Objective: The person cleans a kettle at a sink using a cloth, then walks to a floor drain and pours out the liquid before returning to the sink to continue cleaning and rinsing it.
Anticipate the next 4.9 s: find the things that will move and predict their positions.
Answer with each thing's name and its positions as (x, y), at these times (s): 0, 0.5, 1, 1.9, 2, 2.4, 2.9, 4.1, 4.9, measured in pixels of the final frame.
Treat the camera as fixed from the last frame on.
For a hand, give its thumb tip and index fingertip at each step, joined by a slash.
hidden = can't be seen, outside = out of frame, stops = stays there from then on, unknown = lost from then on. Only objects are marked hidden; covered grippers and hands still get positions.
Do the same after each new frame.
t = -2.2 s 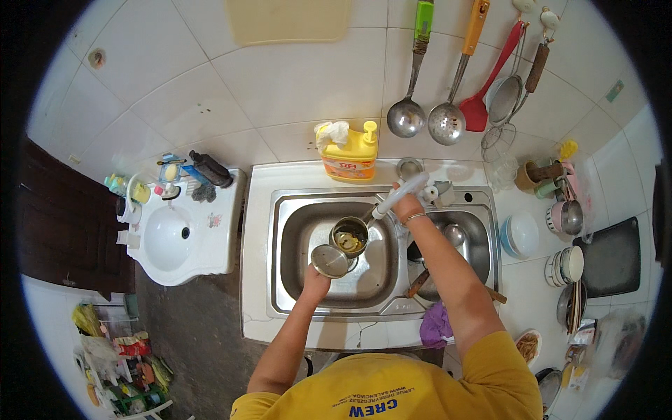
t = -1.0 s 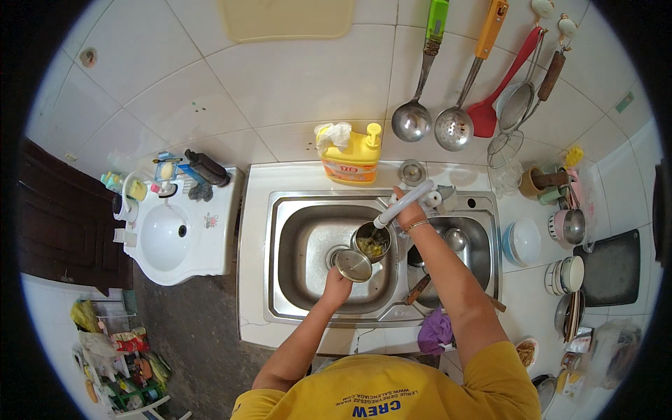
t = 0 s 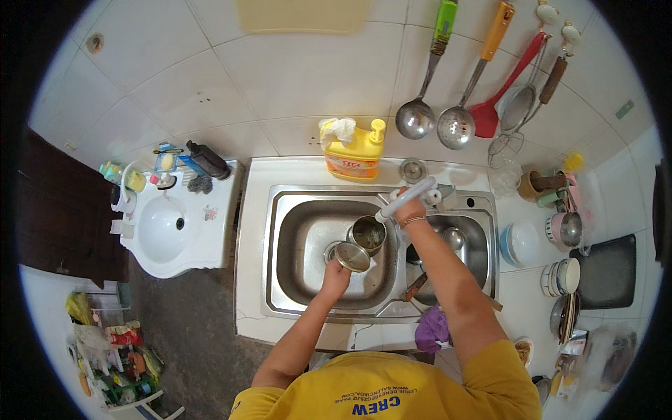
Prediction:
metal kettle with hinged lid: (366, 235) (357, 250) (351, 257) (340, 267) (332, 261) (340, 257) (323, 255) (322, 268) (293, 268)
left hand: (349, 264)/(353, 260) (344, 281)/(345, 271) (333, 277)/(339, 286) (320, 283)/(319, 295) (312, 274)/(313, 286) (319, 272)/(317, 283) (307, 271)/(310, 285) (300, 279)/(301, 288) (278, 277)/(282, 292)
right hand: (391, 204)/(400, 196) (377, 288)/(383, 267) (382, 262)/(389, 248) (364, 252)/(366, 257) (358, 246)/(361, 250) (367, 242)/(369, 247) (356, 242)/(358, 231) (352, 310)/(363, 296) (351, 310)/(364, 299)

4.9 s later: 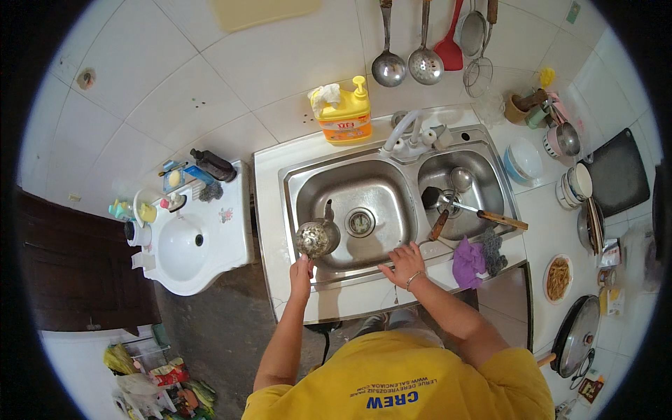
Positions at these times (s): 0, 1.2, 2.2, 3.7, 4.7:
metal kettle with hinged lid: (317, 237) (329, 231) (356, 231) (346, 231) (351, 226)
left hand: (305, 250)/(313, 265) (315, 241)/(320, 258) (353, 271)/(351, 260) (327, 243)/(328, 259) (339, 245)/(339, 260)
right hand: (384, 266)/(393, 254) (383, 268)/(394, 259) (385, 266)/(394, 258) (384, 268)/(393, 261) (355, 219)/(368, 202)

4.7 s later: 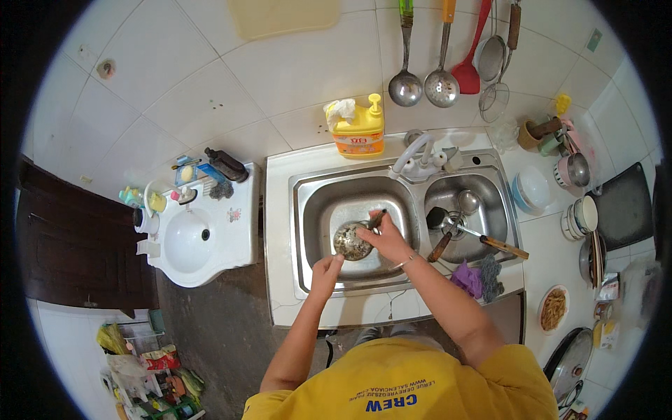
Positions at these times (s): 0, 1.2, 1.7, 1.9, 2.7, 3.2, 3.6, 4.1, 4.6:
left hand: (339, 258)/(338, 273) (347, 255)/(343, 262) (346, 257)/(343, 266) (349, 263)/(342, 267) (347, 256)/(341, 265) (344, 255)/(346, 270) (344, 273)/(348, 276) (355, 286)/(352, 274) (349, 273)/(356, 266)
right hand: (358, 234)/(372, 219) (365, 229)/(374, 215) (365, 233)/(375, 222) (366, 234)/(376, 224) (369, 230)/(376, 217) (373, 220)/(375, 219) (388, 243)/(384, 247) (388, 244)/(384, 246) (400, 235)/(394, 236)

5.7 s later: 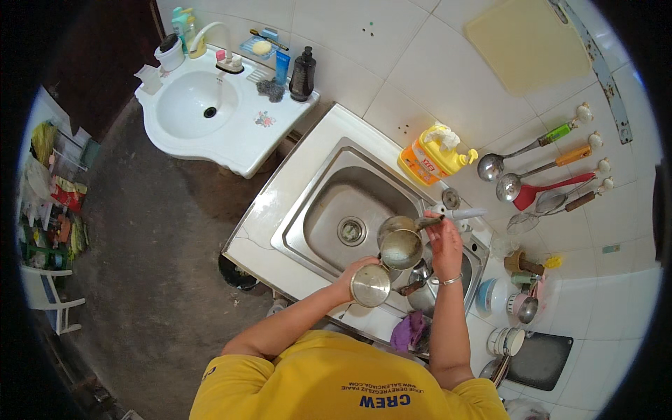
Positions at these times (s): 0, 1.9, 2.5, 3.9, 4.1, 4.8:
metal kettle with hinged lid: (400, 244) (373, 238) (362, 235) (366, 225) (363, 236) (357, 232)
left hand: (378, 293)/(381, 268) (350, 274)/(353, 254) (348, 244)/(334, 255) (345, 240)/(332, 240) (344, 244)/(332, 247) (331, 238)/(324, 238)
right hand: (447, 223)/(434, 215) (416, 221)/(406, 220) (403, 228)/(388, 223) (386, 232)/(400, 223) (380, 237)/(394, 231) (373, 243)/(392, 235)

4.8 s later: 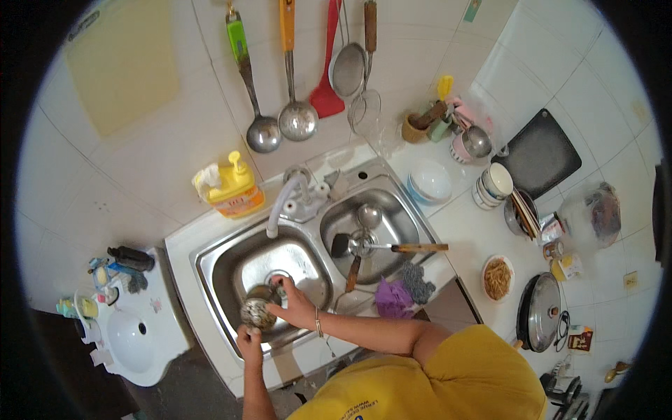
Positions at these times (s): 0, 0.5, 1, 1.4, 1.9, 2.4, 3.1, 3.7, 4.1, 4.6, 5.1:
metal kettle with hinged lid: (259, 309) (268, 302) (263, 291) (260, 294) (271, 300) (269, 289) (272, 294) (276, 265) (277, 251) (287, 253) (284, 247)
left hand: (255, 329)/(256, 331) (261, 320)/(262, 324) (261, 314)/(260, 314) (263, 314)/(261, 320) (270, 312)/(270, 322) (265, 304)/(267, 316) (261, 305)/(265, 320) (274, 275)/(278, 290) (275, 258)/(277, 276) (283, 269)/(289, 280) (295, 261)/(291, 272)
right hand: (270, 308)/(277, 281) (272, 293)/(283, 273) (272, 291)/(283, 271) (272, 286)/(276, 264) (278, 292)/(284, 271) (275, 280)/(283, 262) (277, 283)/(283, 269) (291, 210)/(296, 204) (295, 217)/(298, 205) (297, 231)/(296, 218) (298, 223)/(294, 215)

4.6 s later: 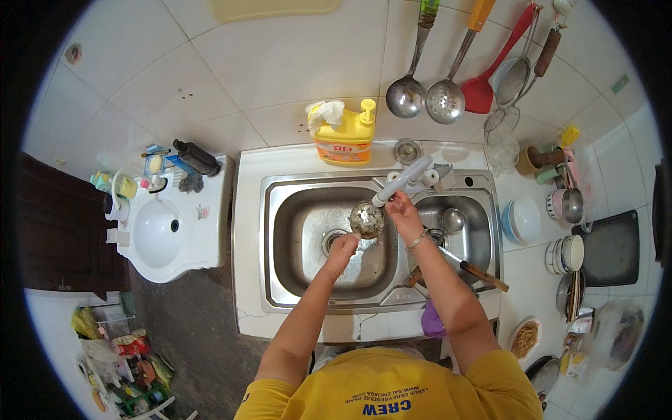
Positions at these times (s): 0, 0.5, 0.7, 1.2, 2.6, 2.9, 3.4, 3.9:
metal kettle with hinged lid: (368, 220) (368, 214) (364, 215) (361, 217) (335, 216) (340, 184) (362, 157) (363, 158)
left hand: (357, 235)/(356, 247) (375, 234)/(363, 241) (358, 230)/(359, 247) (350, 225)/(350, 246) (318, 220)/(315, 229) (324, 177)/(316, 190) (345, 136)/(342, 152) (347, 133)/(345, 146)
right hand: (388, 204)/(391, 191) (392, 197)/(390, 186) (387, 196)/(386, 186) (393, 181)/(393, 171) (398, 151)/(391, 143) (386, 119)/(370, 104) (392, 128)/(369, 106) (386, 132)/(367, 112)

